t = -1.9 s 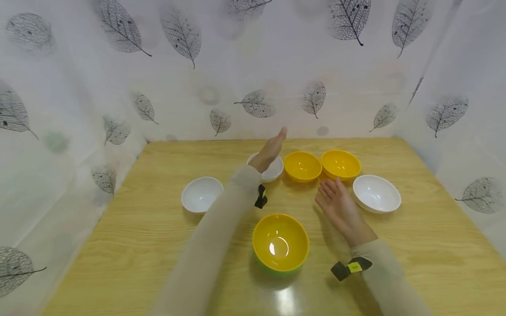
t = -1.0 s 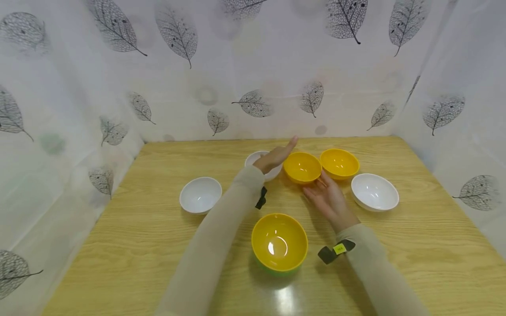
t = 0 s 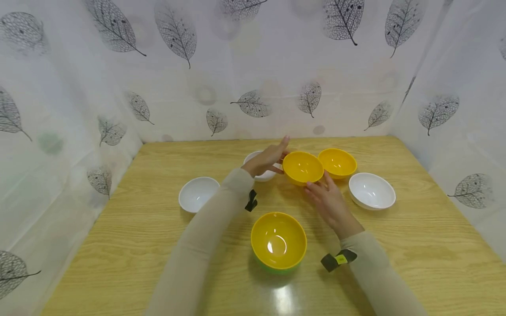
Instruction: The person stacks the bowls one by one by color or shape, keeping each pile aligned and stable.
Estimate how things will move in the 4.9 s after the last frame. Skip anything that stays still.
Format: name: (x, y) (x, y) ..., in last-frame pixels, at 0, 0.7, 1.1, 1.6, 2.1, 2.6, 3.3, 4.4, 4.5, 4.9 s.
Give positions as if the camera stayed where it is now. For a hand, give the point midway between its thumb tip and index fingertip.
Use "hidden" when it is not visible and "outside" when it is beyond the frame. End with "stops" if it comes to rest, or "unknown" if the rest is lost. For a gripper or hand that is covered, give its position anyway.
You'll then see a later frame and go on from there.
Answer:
yellow bowl: (303, 169) (305, 172) (299, 176) (293, 194) (285, 216) (281, 233) (279, 238) stops
left hand: (292, 147) (295, 168) (287, 173) (276, 187) (268, 209) (265, 228) (264, 233) (264, 234) (264, 234) (266, 206)
right hand: (317, 175) (319, 178) (315, 182) (313, 196) (305, 216) (301, 233) (297, 238) (297, 238) (297, 238) (308, 219)

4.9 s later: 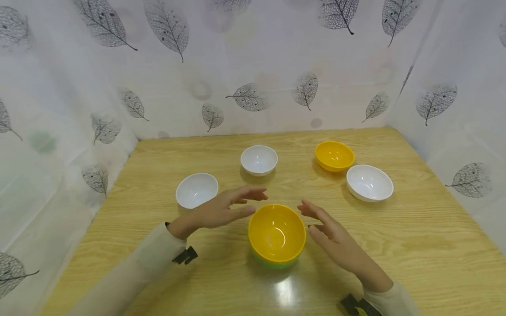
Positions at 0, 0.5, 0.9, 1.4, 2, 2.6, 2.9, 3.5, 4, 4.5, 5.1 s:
yellow bowl: (334, 156) (334, 156) (334, 156) (334, 156) (334, 156) (334, 156) (330, 159) (322, 161) (326, 155) (329, 145) (325, 144)
left hand: (262, 201) (274, 119) (299, 88) (294, 123) (312, 144) (319, 144) (318, 143) (316, 145) (320, 143) (323, 133) (311, 133)
right hand: (305, 213) (328, 183) (360, 155) (372, 141) (366, 140) (362, 142) (353, 143) (335, 149) (333, 151) (340, 143) (338, 142)

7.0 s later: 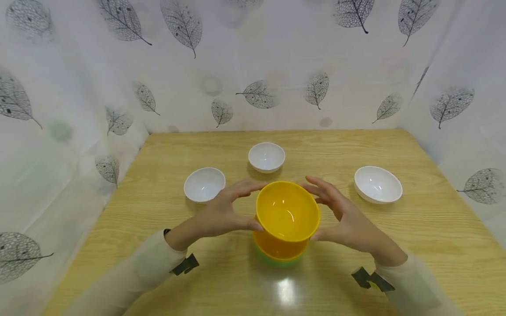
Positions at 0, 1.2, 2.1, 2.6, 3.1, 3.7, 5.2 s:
yellow bowl: (287, 212) (280, 228) (261, 241) stops
white bowl: (205, 185) (205, 185) (205, 185) (205, 185) (205, 185) (203, 185) (193, 164)
left hand: (267, 209) (262, 227) (219, 178) (190, 154) (178, 157) (189, 170) (178, 150)
right hand: (308, 208) (299, 226) (318, 173) (243, 127) (217, 156) (206, 170) (201, 162)

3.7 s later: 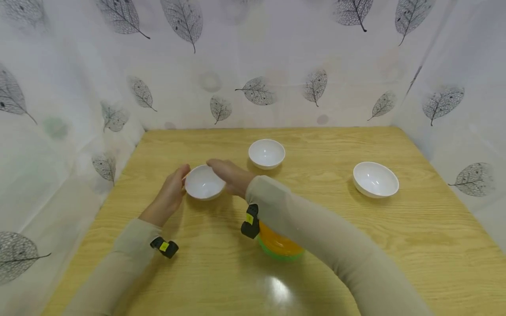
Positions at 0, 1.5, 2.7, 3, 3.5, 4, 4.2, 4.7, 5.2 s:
white bowl: (205, 182) (196, 160) (275, 163) (288, 186) (291, 212) (288, 222) stops
left hand: (190, 167) (180, 146) (252, 162) (267, 183) (276, 211) (274, 222) (273, 222) (272, 220) (243, 161)
right hand: (208, 166) (204, 158) (301, 153) (314, 180) (315, 208) (311, 219) (310, 219) (310, 220) (333, 191)

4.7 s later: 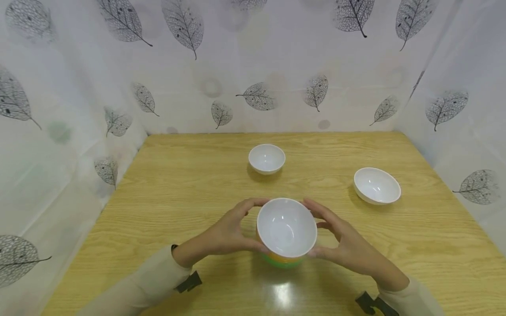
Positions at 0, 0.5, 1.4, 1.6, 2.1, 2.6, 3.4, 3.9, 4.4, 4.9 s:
white bowl: (266, 159) (266, 159) (266, 159) (266, 159) (270, 158) (274, 155) (284, 153) (284, 150) (288, 155) (294, 176)
left hand: (269, 226) (241, 167) (227, 136) (235, 144) (252, 149) (255, 145) (266, 151) (267, 152) (267, 149) (273, 173)
right hand: (308, 226) (331, 198) (296, 144) (293, 148) (288, 152) (292, 153) (297, 156) (298, 153) (306, 155) (313, 175)

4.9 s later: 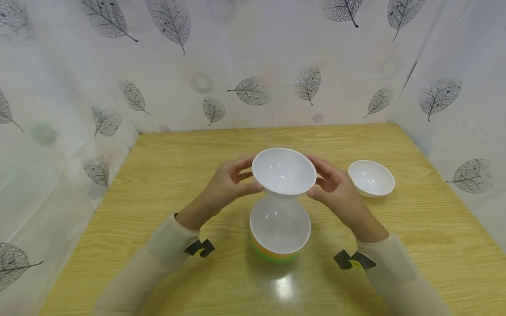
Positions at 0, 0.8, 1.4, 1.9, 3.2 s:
white bowl: (284, 173) (284, 216) (280, 220) (280, 220) (275, 217)
left hand: (264, 170) (262, 208) (260, 214) (260, 214) unknown
right hand: (304, 171) (307, 216) (301, 223) (299, 224) (378, 190)

